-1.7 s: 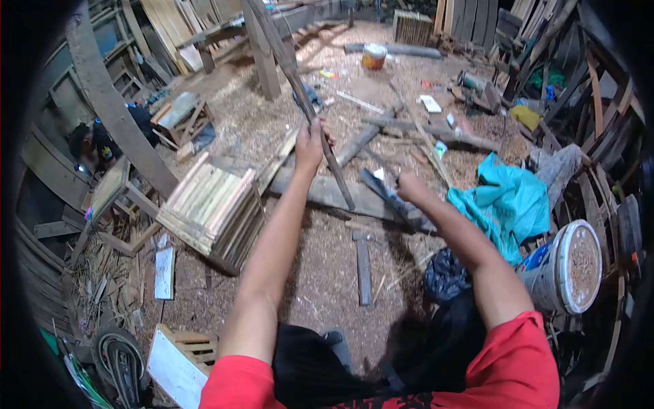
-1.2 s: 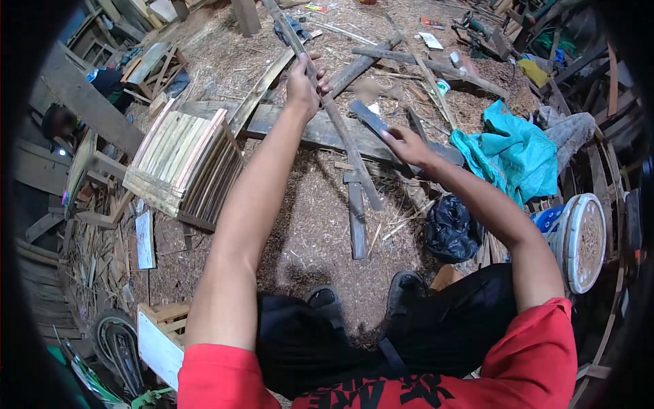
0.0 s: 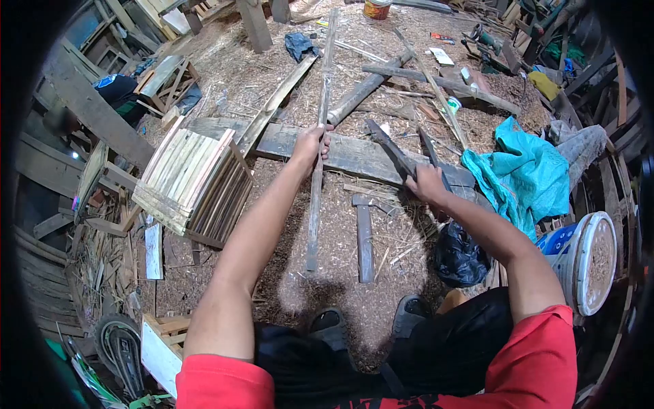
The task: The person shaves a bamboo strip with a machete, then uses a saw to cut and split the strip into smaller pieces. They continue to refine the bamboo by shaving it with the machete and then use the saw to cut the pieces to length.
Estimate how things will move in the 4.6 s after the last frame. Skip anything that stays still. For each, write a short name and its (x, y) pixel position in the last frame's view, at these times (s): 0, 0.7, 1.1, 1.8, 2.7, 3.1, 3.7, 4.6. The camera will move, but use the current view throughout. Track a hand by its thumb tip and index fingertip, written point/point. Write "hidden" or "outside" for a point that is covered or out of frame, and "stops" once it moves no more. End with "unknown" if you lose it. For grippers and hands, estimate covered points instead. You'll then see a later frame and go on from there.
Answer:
long thin bamboo strip: (323, 128) (286, 96) (294, 131) (333, 177) (346, 176) (343, 176) (340, 177) (344, 158)
hand saw: (402, 158) (389, 133) (377, 126) (364, 154) (379, 156) (372, 179) (368, 180) (382, 165)
left hand: (321, 127)/(330, 129) (320, 108)/(315, 105) (308, 118)/(306, 123) (342, 179)/(335, 186) (348, 174)/(343, 175) (347, 169)/(335, 181) (351, 177)/(332, 182) (366, 154)/(363, 145)
right hand: (409, 180)/(418, 175) (383, 154)/(390, 157) (376, 156)/(384, 155) (370, 169)/(379, 162) (385, 176)/(387, 185) (380, 202)/(385, 211) (378, 205)/(382, 214) (390, 185)/(391, 198)

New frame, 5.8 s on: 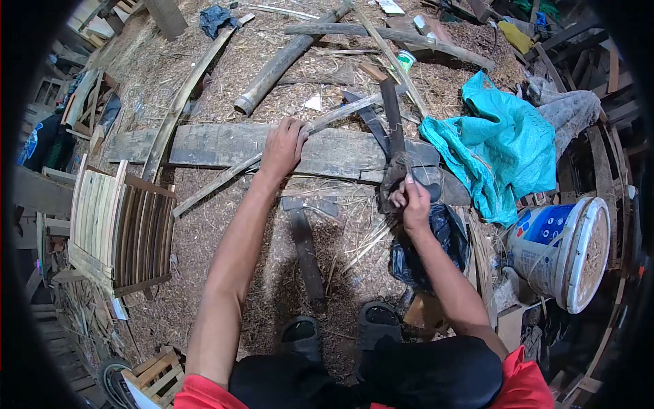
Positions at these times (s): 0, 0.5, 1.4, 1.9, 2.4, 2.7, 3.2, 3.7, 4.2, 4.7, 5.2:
long thin bamboo strip: (289, 138) (294, 123) (270, 143) stops
hand saw: (395, 143) (391, 141) (315, 160) (320, 177) (318, 151) (323, 165) (316, 148) (325, 176) (316, 159) (318, 153) (327, 170)
left hand: (305, 135)/(302, 125) (322, 120)/(324, 107) (301, 139)/(292, 118) (299, 137)/(293, 118) (300, 137)/(292, 117) (302, 135)/(290, 117) (304, 142)/(289, 116) stops
right hand: (409, 176)/(402, 192) (392, 185)/(386, 196) (319, 203)/(317, 206) (326, 213)/(333, 225) (327, 182)/(332, 197) (333, 203)/(333, 214) (326, 178)/(333, 194) (330, 210)/(335, 224) (324, 194)/(331, 207) (326, 181)/(330, 196) (335, 204)/(337, 219)

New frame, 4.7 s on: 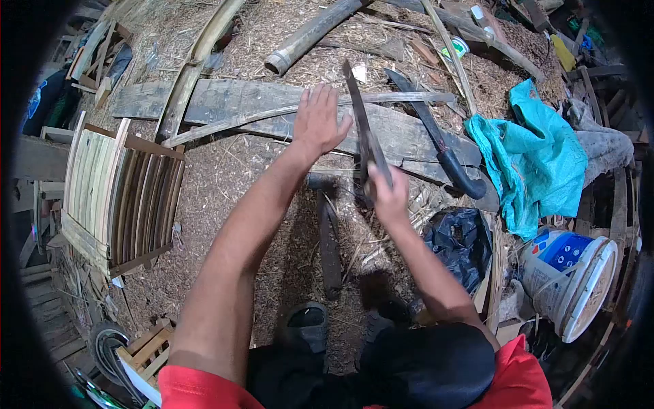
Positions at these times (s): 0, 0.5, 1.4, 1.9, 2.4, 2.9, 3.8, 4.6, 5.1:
hand saw: (366, 133) (372, 154) (364, 119) (362, 115) (368, 132) (366, 130) (372, 136) (378, 115) (378, 132)
left hand: (347, 117)/(334, 90) (347, 116)/(332, 87) (346, 116)/(334, 89) (341, 104)/(335, 86) stops
right hand: (371, 167)/(371, 185) (377, 195)/(374, 210) (371, 158)/(371, 174) (367, 152)/(366, 167) (376, 165)/(376, 180) (372, 165)/(371, 175) (381, 173)/(377, 187) (385, 143)/(382, 159) (377, 170)/(377, 182)

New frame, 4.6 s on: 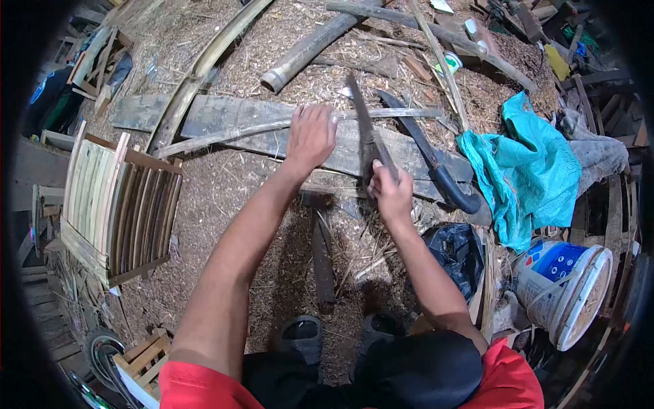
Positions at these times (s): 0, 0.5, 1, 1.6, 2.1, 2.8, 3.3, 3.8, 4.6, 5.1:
hand saw: (369, 135) (369, 152) (365, 154) (357, 138) (362, 156) (358, 149) (360, 159) (353, 128) (354, 132) (354, 145)
left hand: (335, 119)/(330, 106) (332, 119)/(330, 107) (336, 116)/(331, 109) (331, 119)/(331, 112) (333, 120)/(329, 108) (333, 120)/(331, 108) (335, 120)/(331, 110) (333, 122)/(330, 111) (332, 118)/(328, 107) (323, 99)/(315, 93)
right hand: (376, 163)/(373, 178) (368, 189)/(368, 201) (360, 193)/(365, 207) (366, 172)/(364, 188) (369, 195)/(368, 209) (367, 181)/(365, 199) (365, 194)/(365, 209) (365, 165)/(363, 181) (360, 160)/(362, 177) (359, 180)/(359, 195)

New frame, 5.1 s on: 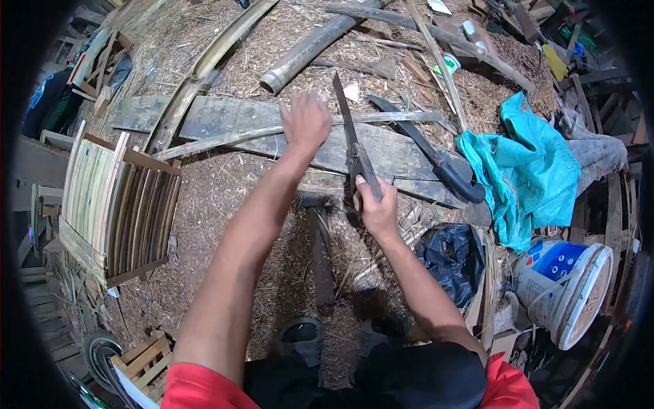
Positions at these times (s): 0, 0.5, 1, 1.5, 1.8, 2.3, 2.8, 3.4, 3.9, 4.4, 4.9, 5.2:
hand saw: (354, 145) (349, 136) (358, 171) (350, 138) (363, 167) (352, 139) (358, 174) (352, 151) (354, 146) (354, 140) (356, 165) (354, 134)
left hand: (322, 100)/(314, 94) (321, 108)/(311, 91) (320, 105)/(311, 91) (320, 100)/(308, 87) (318, 106)/(306, 90) (318, 106)/(306, 91) (316, 102)/(304, 85) (321, 104)/(310, 92) (317, 93)/(308, 83) (319, 99)/(302, 81) (316, 98)/(302, 80) (325, 100)/(324, 93)
right hand: (358, 180)/(358, 196) (357, 176)/(360, 192) (362, 215)/(361, 225) (356, 174)/(357, 187) (371, 211)/(368, 225) (359, 181)/(362, 192) (361, 216)/(361, 227) (360, 192)/(363, 207) (357, 180)/(361, 196) (359, 183)/(361, 196) (361, 206)/(361, 218) (364, 169)/(369, 186)

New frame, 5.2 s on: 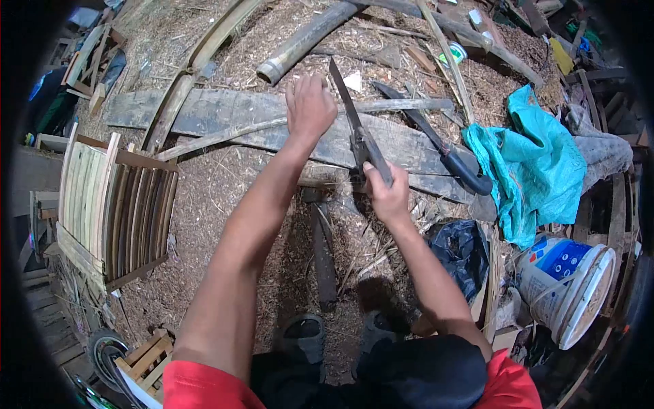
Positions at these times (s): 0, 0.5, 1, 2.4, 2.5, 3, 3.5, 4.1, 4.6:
long thin bamboo strip: (302, 118) (304, 116) (302, 116) (315, 170) (297, 170) (292, 184) (182, 286) (341, 288) (335, 257)
hand saw: (358, 128) (363, 146) (376, 158) outside stops
short flat bamboo piece: hidden hidden hidden hidden hidden hidden (495, 165) (437, 209) (383, 153)
left hand: (326, 90)/(325, 83) (332, 116)/(329, 107) (334, 114)/(329, 101) (401, 152)/(390, 111) (386, 165)/(366, 139) (360, 175)/(331, 177) (392, 209)/(362, 239) (419, 179)/(414, 160) (368, 181)/(373, 188)
right hand: (368, 164)/(373, 182) (369, 189)/(369, 204) (374, 206)/(373, 211) (454, 143)/(476, 105) (434, 144)/(440, 115) (402, 181)/(418, 169) (513, 155)/(468, 164) (523, 131)/(466, 100) (413, 173)/(411, 178)

